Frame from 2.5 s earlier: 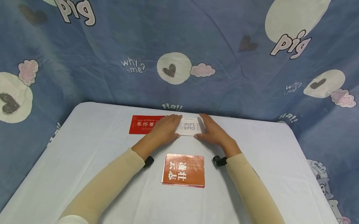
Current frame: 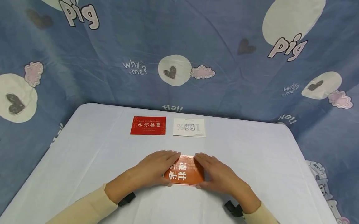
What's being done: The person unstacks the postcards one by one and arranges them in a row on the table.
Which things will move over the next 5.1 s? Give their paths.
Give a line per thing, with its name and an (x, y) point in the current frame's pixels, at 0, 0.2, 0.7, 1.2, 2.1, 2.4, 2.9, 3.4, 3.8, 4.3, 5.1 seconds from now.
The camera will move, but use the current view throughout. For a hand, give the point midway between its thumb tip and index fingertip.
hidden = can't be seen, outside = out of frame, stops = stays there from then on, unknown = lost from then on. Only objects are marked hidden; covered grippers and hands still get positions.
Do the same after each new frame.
orange postcard with white characters: (184, 170) (184, 170) (185, 169) (185, 169) (192, 162) (197, 158) (208, 152) (213, 149) (217, 145) (218, 138) (222, 129)
left hand: (171, 169) (171, 169) (172, 169) (172, 169) (180, 161) (184, 157) (195, 150) (202, 148) (207, 144) (209, 137) (213, 127)
right hand: (190, 170) (190, 170) (190, 170) (191, 170) (201, 163) (205, 160) (212, 155) (214, 150) (218, 146) (221, 139) (222, 129)

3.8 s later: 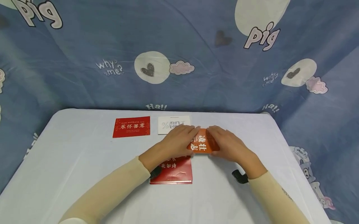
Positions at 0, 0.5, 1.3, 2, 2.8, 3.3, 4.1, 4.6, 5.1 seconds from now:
orange postcard with white characters: (201, 141) (202, 134) (207, 124) stops
left hand: (192, 141) (194, 133) (198, 123) (198, 123) (195, 125) (182, 134) (158, 170) (155, 168) (155, 168)
right hand: (204, 142) (206, 134) (208, 125) (207, 125) (211, 126) (207, 138) (181, 170) stops

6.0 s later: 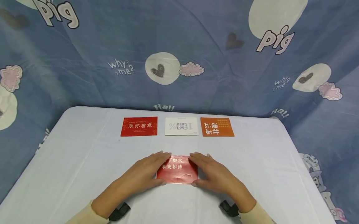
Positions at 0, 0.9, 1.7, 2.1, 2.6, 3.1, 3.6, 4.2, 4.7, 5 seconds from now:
red postcard with two lines of white text: (177, 169) (179, 172) (178, 172) (179, 169) (180, 169) (185, 167) (196, 164) (211, 160) (218, 157) (222, 155)
left hand: (163, 168) (163, 173) (163, 172) (165, 170) (165, 171) (170, 168) (181, 165) (197, 160) (204, 156) (209, 154)
right hand: (186, 169) (185, 172) (185, 173) (183, 171) (185, 170) (190, 168) (201, 166) (213, 162) (219, 158) (222, 157)

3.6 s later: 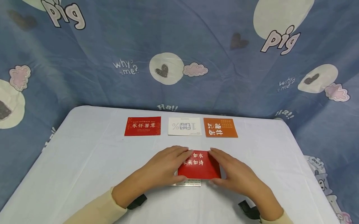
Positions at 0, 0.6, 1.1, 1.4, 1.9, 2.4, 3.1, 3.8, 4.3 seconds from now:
red postcard with two lines of white text: (199, 164) (214, 161) (221, 157) (225, 156) stops
left hand: (184, 165) (200, 160) (207, 157) (212, 155) (214, 154) (215, 155) (214, 155) (184, 158) (167, 172)
right hand: (204, 166) (216, 162) (222, 159) (225, 158) (227, 155) (227, 156) (226, 156) (209, 161) (190, 173)

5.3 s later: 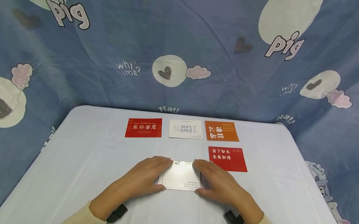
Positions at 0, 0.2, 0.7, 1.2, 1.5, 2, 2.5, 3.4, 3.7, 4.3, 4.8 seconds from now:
white postcard with green calligraphy: (180, 175) (180, 175) (180, 175) (180, 176) (180, 176) (180, 180) (180, 183) (181, 177) (182, 172) (186, 155) (185, 152)
right hand: (189, 178) (189, 178) (189, 178) (189, 178) (189, 179) (189, 183) (190, 185) (190, 180) (190, 176) (192, 159) (192, 156)

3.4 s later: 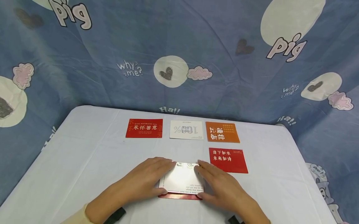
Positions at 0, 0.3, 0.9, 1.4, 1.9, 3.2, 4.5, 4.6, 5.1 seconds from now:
white postcard with green calligraphy: (182, 178) (183, 173) (186, 156) (186, 153) stops
glossy red postcard with small lettering: (181, 196) (181, 196) (181, 196) (181, 196) (181, 196) (181, 196) (179, 180) stops
left hand: (166, 176) (166, 171) (171, 156) (171, 153) (170, 151) (170, 158) (169, 182) stops
right hand: (191, 181) (191, 176) (193, 160) (192, 157) (192, 158) (191, 160) (184, 186) stops

